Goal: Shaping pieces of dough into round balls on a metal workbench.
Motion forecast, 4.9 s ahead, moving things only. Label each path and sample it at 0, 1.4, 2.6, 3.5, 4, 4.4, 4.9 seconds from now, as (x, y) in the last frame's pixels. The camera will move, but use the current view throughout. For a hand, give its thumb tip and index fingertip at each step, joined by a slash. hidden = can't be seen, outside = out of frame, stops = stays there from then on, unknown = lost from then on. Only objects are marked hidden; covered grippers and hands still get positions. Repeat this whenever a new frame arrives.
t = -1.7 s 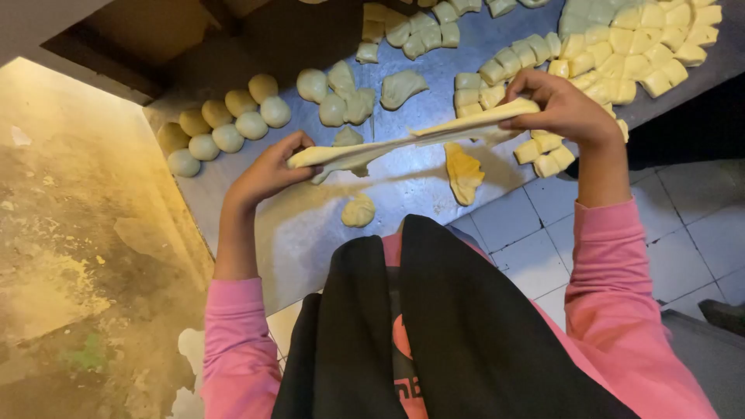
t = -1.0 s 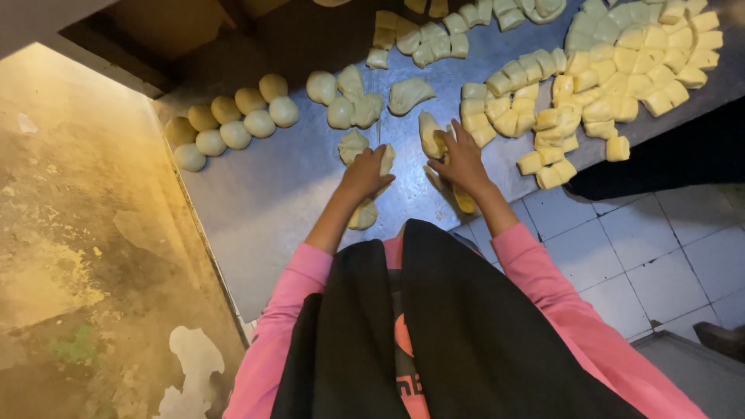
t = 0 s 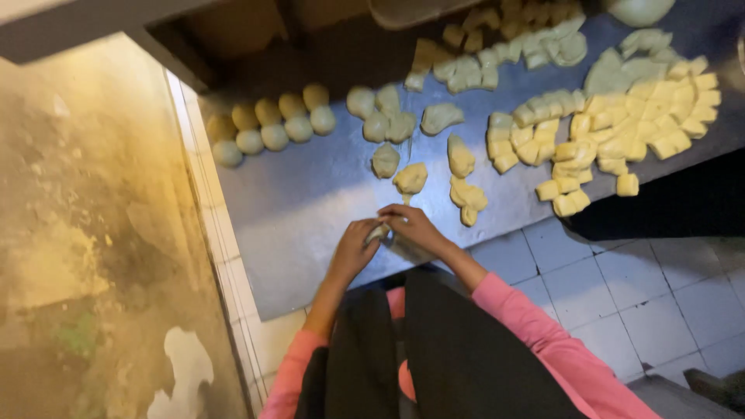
small pale dough ball: (377, 234) (336, 228) (314, 207) (301, 222) (332, 201) (300, 238) (312, 194)
left hand: (376, 240)/(378, 220) (347, 235)/(355, 230) (322, 207)/(334, 200) (315, 233)/(321, 220) (350, 203)/(353, 196) (319, 251)/(321, 237) (326, 201)/(334, 196)
right hand: (385, 221)/(380, 215) (355, 242)/(352, 239) (330, 207)/(334, 208) (315, 230)/(319, 225) (357, 207)/(359, 203) (318, 251)/(320, 243) (334, 201)/(341, 198)

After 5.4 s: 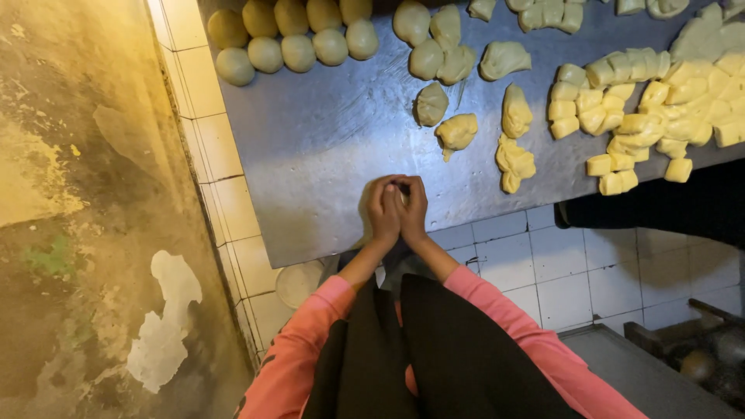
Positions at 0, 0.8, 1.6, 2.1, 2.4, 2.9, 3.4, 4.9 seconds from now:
small pale dough ball: (397, 196) (398, 216) (304, 83) outside outside stops
smooth pale dough ball: (412, 21) (412, 21) outside (463, 44) (466, 137) (430, 219) (418, 197) (381, 179)
left hand: (389, 186)/(395, 177) (395, 223)/(407, 206) outside outside (284, 38)/(265, 4) (353, 162)/(350, 143) (407, 178)/(418, 176) (350, 182)/(364, 170)
right hand: (391, 188)/(397, 184) (454, 79)/(453, 70) (428, 21)/outside (467, 78)/(469, 55) (457, 145)/(464, 112) (404, 225)/(409, 195) (408, 187)/(405, 181) (362, 178)/(361, 177)

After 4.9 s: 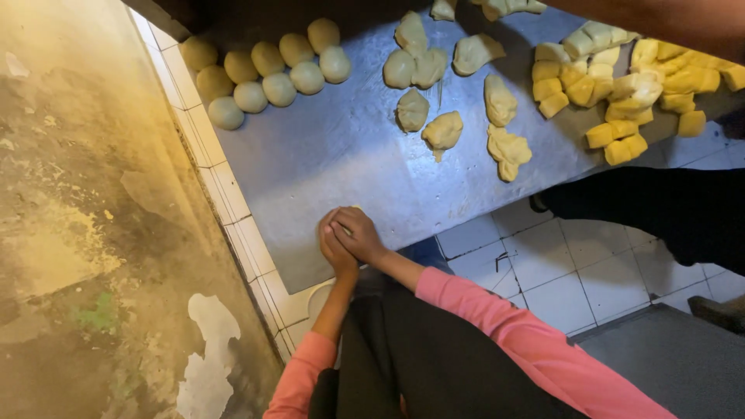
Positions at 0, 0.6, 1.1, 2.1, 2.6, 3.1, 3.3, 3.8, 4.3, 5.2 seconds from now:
smooth pale dough ball: (347, 222) (339, 185) (378, 201) (336, 218) (350, 236) (189, 40) (193, 57) (189, 45) stops
smooth round dough ball: (306, 78) (306, 78) (306, 78) (306, 78) (306, 78) (306, 78) (306, 78) (287, 85) (327, 135) (357, 172)
left hand: (326, 229)/(338, 214) (329, 180)/(340, 171) (368, 193)/(378, 188) (332, 204)/(338, 191) (363, 238)/(371, 226) (233, 55)/(214, 30) (223, 54)/(214, 46) (305, 99)/(308, 83) (334, 157)/(331, 132) (358, 171)/(358, 152)
right hand: (334, 223)/(334, 222) (334, 181)/(335, 177) (375, 204)/(376, 194) (338, 202)/(340, 195) (458, 180)/(456, 177) (485, 185)/(482, 182) (470, 181)/(466, 179) (469, 177)/(463, 174) (451, 176)/(445, 173) (356, 172)/(357, 162)

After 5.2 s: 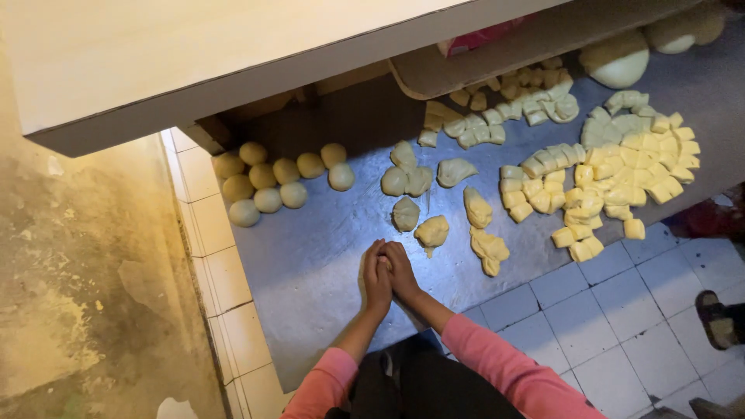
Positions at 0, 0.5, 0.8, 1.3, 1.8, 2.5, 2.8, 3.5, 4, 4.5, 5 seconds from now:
smooth round dough ball: (384, 261) (395, 311) (381, 252) (395, 297) (365, 309) (357, 285) (396, 288) (392, 297) (362, 304) (378, 301) (347, 206)
left hand: (382, 259)/(382, 242) (391, 301)/(395, 291) (374, 249)/(382, 240) (396, 288)/(399, 282) (354, 309)/(355, 291) (349, 285)/(352, 270) (400, 282)/(402, 271) (398, 295)/(397, 282) (360, 303)/(358, 285) (377, 317)/(390, 293) (351, 219)/(355, 198)
right hand: (378, 260)/(379, 251) (391, 310)/(392, 299) (375, 252)/(376, 247) (395, 294)/(393, 290) (357, 307)/(359, 294) (352, 285)/(355, 275) (402, 284)/(404, 277) (399, 294)/(403, 285) (362, 299)/(362, 285) (490, 271)/(489, 268) (504, 289)/(502, 285)

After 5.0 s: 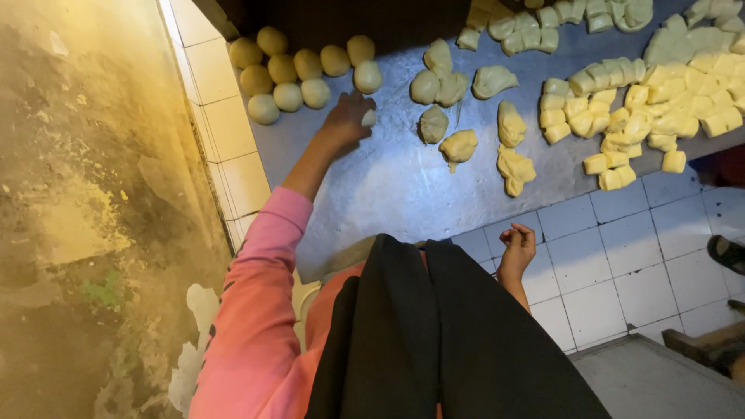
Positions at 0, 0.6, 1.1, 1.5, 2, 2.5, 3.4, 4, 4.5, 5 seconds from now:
smooth round dough ball: (367, 118) (341, 83) stops
soft pale dough ball: (425, 87) (425, 87) (425, 87) (425, 87) (425, 92) (427, 57) (374, 180) (357, 188) (356, 176) (382, 183)
left hand: (368, 135)/(375, 112) (368, 47)/(357, 18) (54, 236)/(35, 241) (313, 190)/(325, 183) (445, 321)/(528, 370) (484, 349)/(563, 343) (327, 200)/(317, 189) (262, 248)/(245, 242) (260, 249)/(241, 248) (267, 245)/(246, 239)
right hand: (515, 230)/(514, 226) (532, 208)/(531, 205) (431, 116)/(428, 96) (462, 77)/(467, 59) (418, 104)/(421, 79) (425, 58)/(430, 44) (359, 204)/(357, 197) (349, 201)/(344, 190) (344, 188)/(343, 172) (376, 192)/(374, 170)

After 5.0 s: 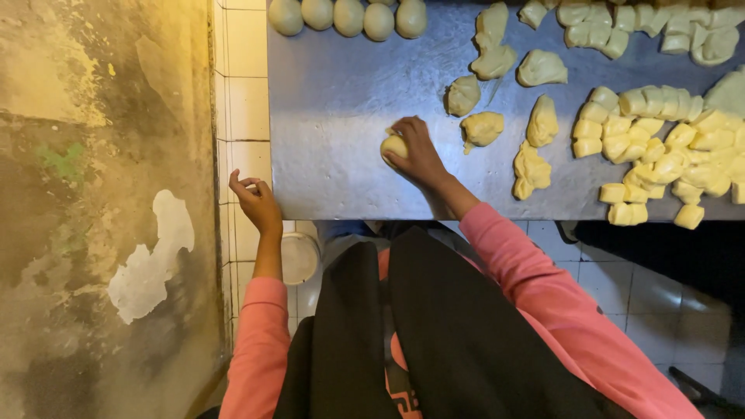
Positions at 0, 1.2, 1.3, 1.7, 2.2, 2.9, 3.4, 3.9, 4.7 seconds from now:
soft pale dough ball: (395, 149) (407, 172) (389, 180) (409, 175) (418, 166) (394, 185) (411, 183) (428, 168) outside
left hand: (257, 179)/(237, 167) (258, 190)/(247, 180) (258, 191)/(248, 180) (258, 190)/(250, 182) (257, 192)/(251, 183) (258, 189)/(251, 180) (272, 195)/(262, 180) (429, 182)/(451, 153) outside
right hand: (385, 158)/(390, 133) (386, 182)/(396, 155) (366, 190)/(373, 167) (391, 182)/(398, 158) (395, 171)/(406, 149) (373, 188)/(382, 173) (386, 181)/(396, 167) (534, 164)/(542, 154) (527, 169)/(546, 150)

